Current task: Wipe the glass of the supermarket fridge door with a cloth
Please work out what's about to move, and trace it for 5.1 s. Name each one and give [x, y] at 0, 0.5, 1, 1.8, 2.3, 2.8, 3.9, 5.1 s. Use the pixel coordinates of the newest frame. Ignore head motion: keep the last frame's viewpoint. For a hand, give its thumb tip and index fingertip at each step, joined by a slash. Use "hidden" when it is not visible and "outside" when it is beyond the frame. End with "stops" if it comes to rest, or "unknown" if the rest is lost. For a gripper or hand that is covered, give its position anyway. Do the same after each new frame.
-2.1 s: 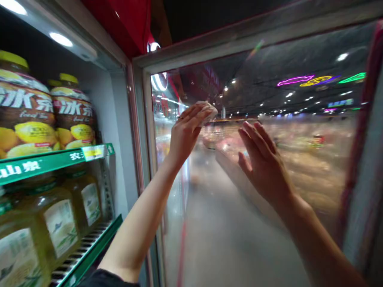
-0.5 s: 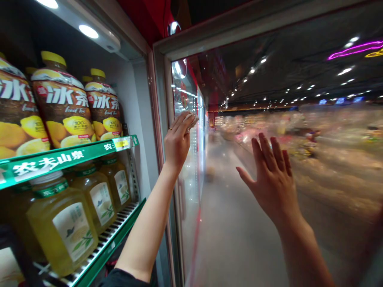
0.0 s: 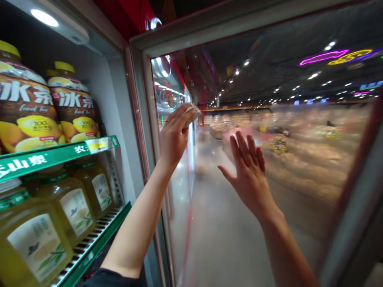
small white cloth: [193, 112] [218, 103] [253, 100] [308, 98] [349, 101] outside [366, 105] [336, 110]
left hand: [187, 122]/[202, 110] [210, 117]/[228, 103] [236, 114]/[264, 101] [287, 113]/[339, 92] [322, 115]/[373, 100] [372, 114]/outside [346, 123]/outside [323, 124]/[350, 114]
right hand: [223, 163]/[235, 136] [245, 162]/[264, 134] [262, 164]/[290, 136] [309, 170]/[357, 142] [340, 176]/outside outside [374, 183]/outside [370, 184]/outside

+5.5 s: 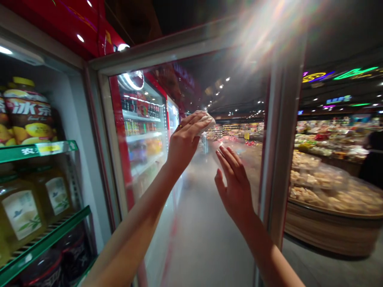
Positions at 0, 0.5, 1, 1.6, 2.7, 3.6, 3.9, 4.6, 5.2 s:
small white cloth: [206, 120] [183, 125] [160, 137] [131, 140] [115, 137] [122, 153] [133, 147] [154, 146] [164, 149]
left hand: [200, 129]/[212, 122] [177, 132]/[188, 124] [156, 144]/[164, 136] [132, 146]/[133, 135] [113, 143]/[120, 134] [122, 162]/[127, 149] [132, 161]/[137, 147] [149, 156]/[158, 145] [161, 158]/[168, 145]
right hand: [220, 170]/[217, 149] [192, 167]/[186, 147] [184, 168]/[178, 146] [158, 175]/[153, 154] [151, 180]/[144, 159] [167, 186]/[172, 165] [170, 184]/[176, 164] [182, 185]/[198, 165] [182, 186]/[197, 167]

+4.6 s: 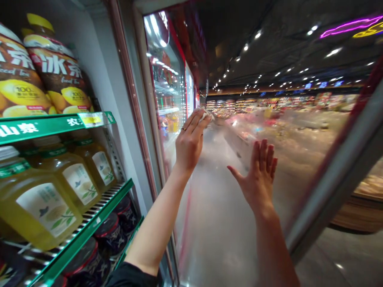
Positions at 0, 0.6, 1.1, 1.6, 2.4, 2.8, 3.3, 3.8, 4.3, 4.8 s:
small white cloth: [205, 118] [222, 122] [239, 123] [248, 116] [276, 112] [292, 110] [305, 107] [308, 120] [362, 127] outside
left hand: [196, 131]/[212, 117] [215, 133]/[230, 116] [228, 134]/[246, 118] [235, 130]/[256, 112] [261, 128]/[285, 112] [270, 127]/[304, 109] [278, 129]/[330, 101] [294, 132]/[321, 118] [343, 137]/[374, 126] [367, 130]/outside
right hand: [231, 163]/[259, 142] [233, 165]/[259, 144] [247, 167]/[283, 145] [250, 167]/[283, 147] [275, 171]/[312, 147] [273, 169]/[310, 146] [272, 170]/[306, 146] [291, 175]/[336, 153] [345, 181]/[377, 162] [360, 186]/outside

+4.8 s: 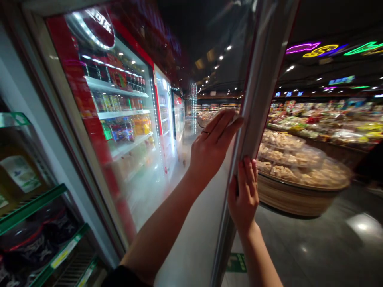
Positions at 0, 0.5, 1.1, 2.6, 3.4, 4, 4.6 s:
small white cloth: [234, 121] [228, 134] [229, 140] [193, 146] [171, 146] [160, 145] [133, 142]
left hand: [221, 133]/[242, 122] [217, 143]/[234, 132] [219, 152]/[232, 141] [190, 159]/[199, 148] [170, 157]/[178, 146] [156, 155]/[164, 144] [135, 151]/[138, 140]
right hand: [234, 178]/[242, 165] [234, 181]/[246, 170] [233, 183]/[249, 173] [204, 185]/[205, 167] [186, 182]/[186, 167] [177, 178]/[177, 164] [155, 175]/[154, 160]

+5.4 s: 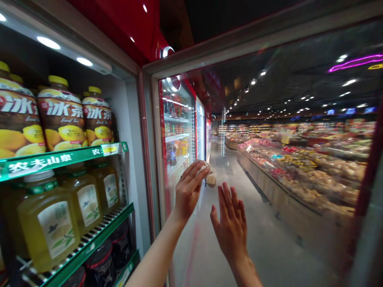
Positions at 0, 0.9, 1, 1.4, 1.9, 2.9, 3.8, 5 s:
small white cloth: [204, 169] [187, 165] [190, 163] [180, 163] [169, 159] [170, 181] [186, 187] [206, 196]
left hand: [202, 176]/[211, 168] [188, 173]/[194, 165] [187, 172]/[194, 164] [178, 171]/[186, 162] [166, 169]/[174, 160] [167, 188]/[176, 176] [180, 195]/[189, 185] [199, 205]/[211, 195]
right hand: [216, 205]/[221, 189] [203, 199]/[208, 183] [203, 199]/[208, 183] [202, 199]/[208, 182] [200, 201]/[203, 183] [199, 203]/[203, 183] [220, 226]/[231, 206] [219, 225]/[231, 205]

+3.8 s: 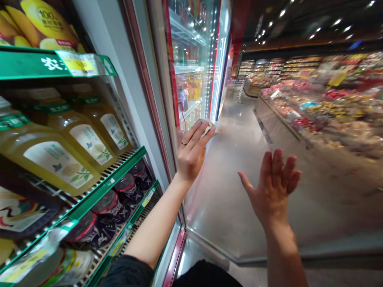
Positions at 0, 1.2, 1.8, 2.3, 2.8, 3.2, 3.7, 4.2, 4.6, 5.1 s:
small white cloth: [207, 130] [239, 141] [245, 132] [286, 147] [318, 152] [350, 161] outside outside outside outside
left hand: [198, 139]/[213, 126] [224, 151]/[252, 140] [230, 147]/[260, 134] [270, 157]/[314, 144] [290, 161]/[346, 150] [321, 171]/outside [364, 181]/outside outside unknown
right hand: [242, 172]/[268, 154] [240, 170]/[268, 153] [266, 185]/[297, 169] [293, 195]/[354, 186] [303, 199]/[357, 186] [364, 213]/outside [378, 227]/outside outside unknown

